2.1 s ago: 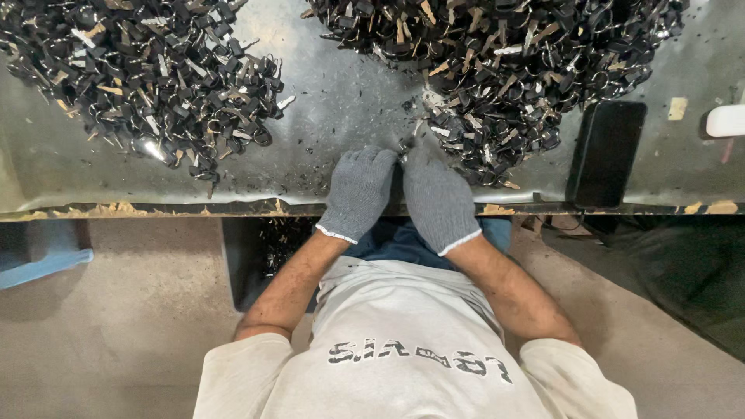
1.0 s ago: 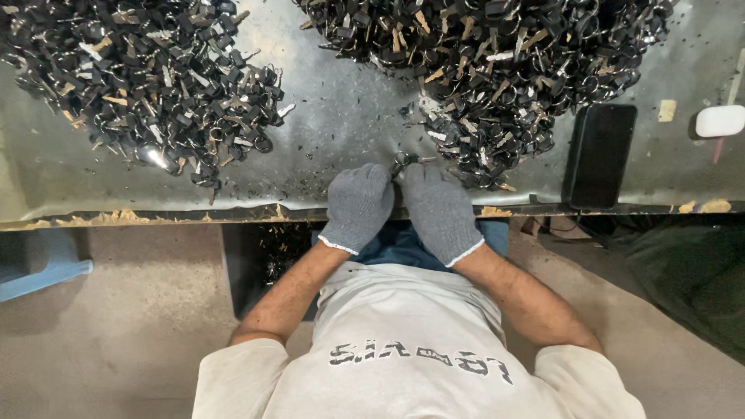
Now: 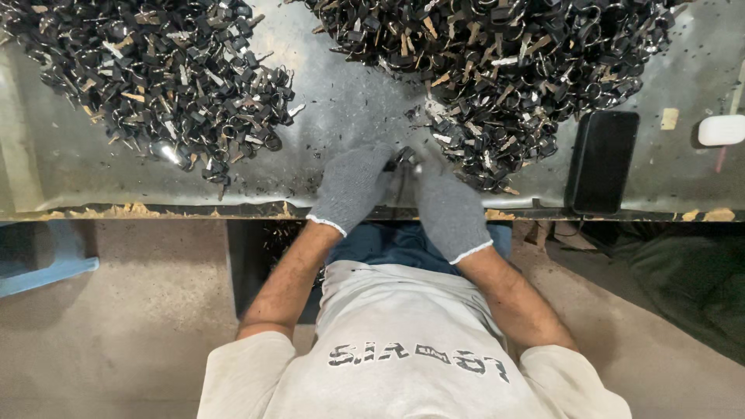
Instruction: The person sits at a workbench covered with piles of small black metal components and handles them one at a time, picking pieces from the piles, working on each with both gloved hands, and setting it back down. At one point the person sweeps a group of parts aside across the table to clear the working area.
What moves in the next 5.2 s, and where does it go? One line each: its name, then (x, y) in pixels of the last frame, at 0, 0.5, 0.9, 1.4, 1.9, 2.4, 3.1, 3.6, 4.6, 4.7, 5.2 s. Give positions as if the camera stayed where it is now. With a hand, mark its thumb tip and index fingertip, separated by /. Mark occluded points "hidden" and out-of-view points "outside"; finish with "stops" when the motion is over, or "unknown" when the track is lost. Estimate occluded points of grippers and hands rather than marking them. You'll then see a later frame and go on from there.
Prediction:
black-headed keys on a ring: (403, 158) (403, 155) (405, 153) (404, 154) (405, 152) (407, 153) (406, 166) (304, 96) stops
left hand: (398, 167)/(387, 157) (387, 180)/(386, 171) (387, 181)/(389, 171) (389, 180)/(391, 167) (388, 183)/(393, 161) (388, 184)/(394, 160) (395, 191)/(390, 188) (416, 148)/(420, 132) (394, 177)/(395, 163) (391, 180)/(395, 160) (397, 173)/(396, 153)
right hand: (423, 184)/(428, 150) (405, 184)/(416, 173) (408, 181)/(421, 181) (416, 181)/(425, 141) (411, 187)/(426, 149) (398, 192)/(407, 176) (404, 197)/(414, 178) (416, 200)/(426, 167) (411, 186)/(419, 159) (425, 175)/(432, 164) (421, 182)/(433, 152)

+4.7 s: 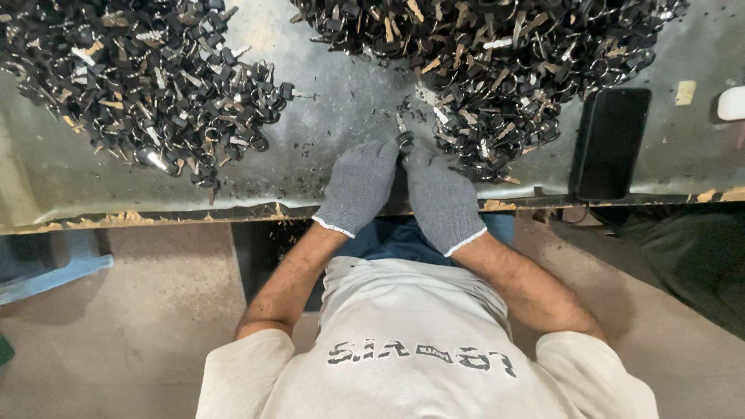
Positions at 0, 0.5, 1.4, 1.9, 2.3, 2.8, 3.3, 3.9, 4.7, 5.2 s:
left hand: (387, 171)/(391, 149) (393, 163)/(391, 142) (390, 173)/(398, 153) (391, 171)/(383, 168) (396, 180)/(388, 175) (395, 155)/(401, 135) (393, 166)/(392, 151) (389, 163)/(390, 144) (392, 170)/(382, 169) (386, 165)/(376, 169)
right hand: (422, 164)/(429, 152) (418, 172)/(430, 140) (415, 171)/(419, 166) (416, 183)/(425, 154) (409, 182)/(419, 150) (431, 174)/(448, 168) (420, 166)/(427, 150) (418, 167)/(419, 152) (416, 184)/(427, 176) (416, 177)/(420, 142)

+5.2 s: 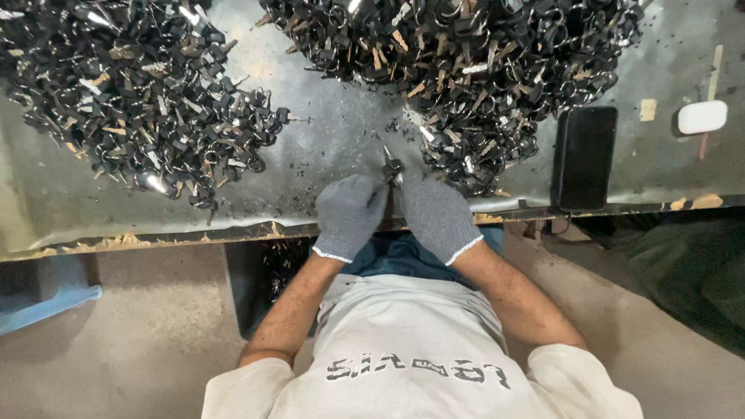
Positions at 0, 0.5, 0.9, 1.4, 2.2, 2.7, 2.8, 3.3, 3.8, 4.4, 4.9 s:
black-headed keys on a ring: hidden hidden (390, 161) (403, 159) (399, 158) (400, 159) (403, 162) (401, 173) (389, 165) (395, 160) (398, 161)
left hand: (378, 184)/(369, 188) (423, 148)/(429, 123) (378, 180)/(381, 150) (383, 188)/(388, 165) (383, 184)/(385, 156) (384, 186)/(384, 163) (383, 189)/(384, 178) (392, 194)/(384, 196) (378, 177)/(377, 157) (387, 187)/(387, 174) (387, 190)/(388, 176)
right hand: (407, 196)/(410, 162) (409, 210)/(422, 189) (411, 201)/(423, 181) (417, 187)/(421, 182) (407, 191)/(413, 162) (404, 193)/(417, 159) (414, 195)/(421, 156) (410, 197)/(418, 163) (401, 212)/(406, 170) (401, 201)/(413, 156) (417, 191)/(422, 164)

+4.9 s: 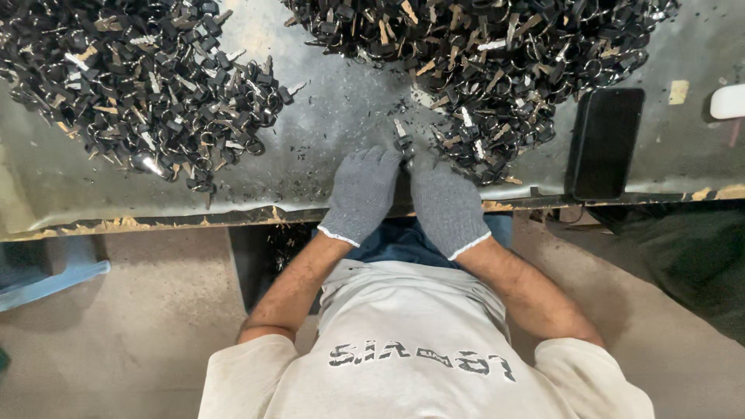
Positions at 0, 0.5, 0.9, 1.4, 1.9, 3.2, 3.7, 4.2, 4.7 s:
black-headed keys on a ring: (404, 143) (408, 142) (410, 142) (411, 158) (338, 140) hidden hidden hidden hidden
left hand: (391, 173)/(394, 158) (393, 172)/(397, 156) (392, 174)/(401, 149) (397, 182)/(390, 179) (375, 161)/(368, 165) (384, 173)/(388, 159) (388, 167)/(383, 152) (384, 177)/(389, 153) (384, 170)/(389, 154)
right hand: (423, 174)/(429, 146) (416, 168)/(423, 155) (412, 184)/(422, 146) (420, 178)/(431, 175) (419, 186)/(432, 173) (421, 174)/(424, 166) (415, 182)/(425, 154) (410, 178)/(411, 164) (420, 165)/(426, 151)

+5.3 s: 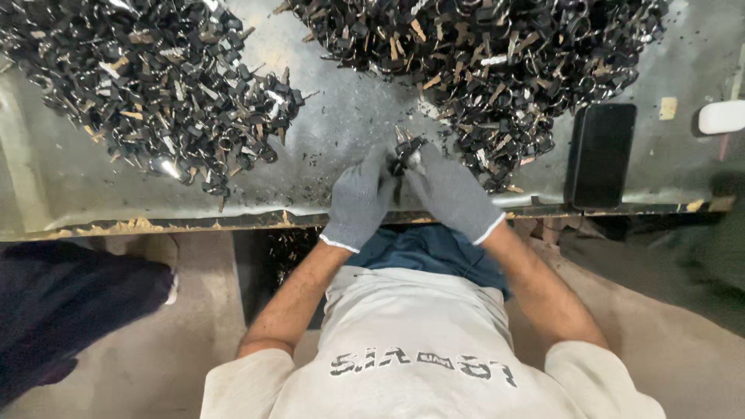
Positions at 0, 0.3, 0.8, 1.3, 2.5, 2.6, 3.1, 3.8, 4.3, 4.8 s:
black-headed keys on a ring: (402, 155) (406, 162) (405, 164) (397, 163) (407, 169) (405, 176) (300, 128) stops
black-headed keys on a ring: (417, 144) (417, 144) (417, 144) (417, 144) (417, 144) (417, 144) (419, 160) (410, 163) stops
left hand: (389, 180)/(390, 154) (391, 188)/(385, 181) (395, 173)/(393, 154) (395, 184)/(395, 169) (395, 194)/(391, 193) (386, 192)/(380, 194) (406, 169)/(409, 155) (396, 184)/(397, 170) (396, 183)/(398, 166) (392, 182)/(396, 160)
right hand: (409, 175)/(422, 162) (416, 201)/(424, 189) (405, 213)/(416, 191) (415, 193)/(430, 178) (411, 194)/(420, 190) (408, 208)/(416, 194) (426, 184)/(444, 170) (422, 180)/(432, 172) (417, 185)/(426, 164) (415, 182)/(427, 163)

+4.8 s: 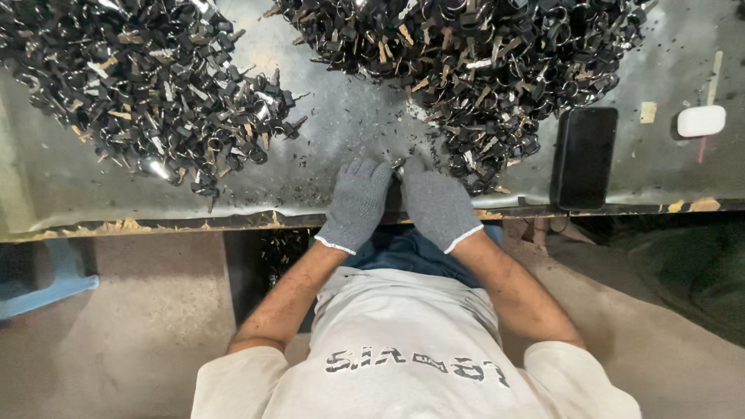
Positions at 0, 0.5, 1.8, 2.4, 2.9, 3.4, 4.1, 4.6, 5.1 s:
black-headed keys on a ring: (398, 166) (393, 163) (395, 149) (395, 164) (398, 162) (399, 164) (395, 162) (394, 162) (390, 174)
left hand: (383, 184)/(386, 162) (380, 184)/(378, 160) (391, 182)/(391, 157) (384, 184)/(383, 170) (382, 185)/(384, 176) (382, 186)/(383, 175) (379, 189)/(385, 170) (380, 190)/(378, 176) (380, 202)/(390, 175)
right hand: (405, 184)/(417, 166) (398, 180)/(410, 165) (414, 181)/(419, 157) (399, 192)/(409, 159) (403, 182)/(413, 177) (407, 183)/(416, 178) (403, 193)/(410, 188) (401, 194)/(411, 180) (407, 200)/(412, 193)

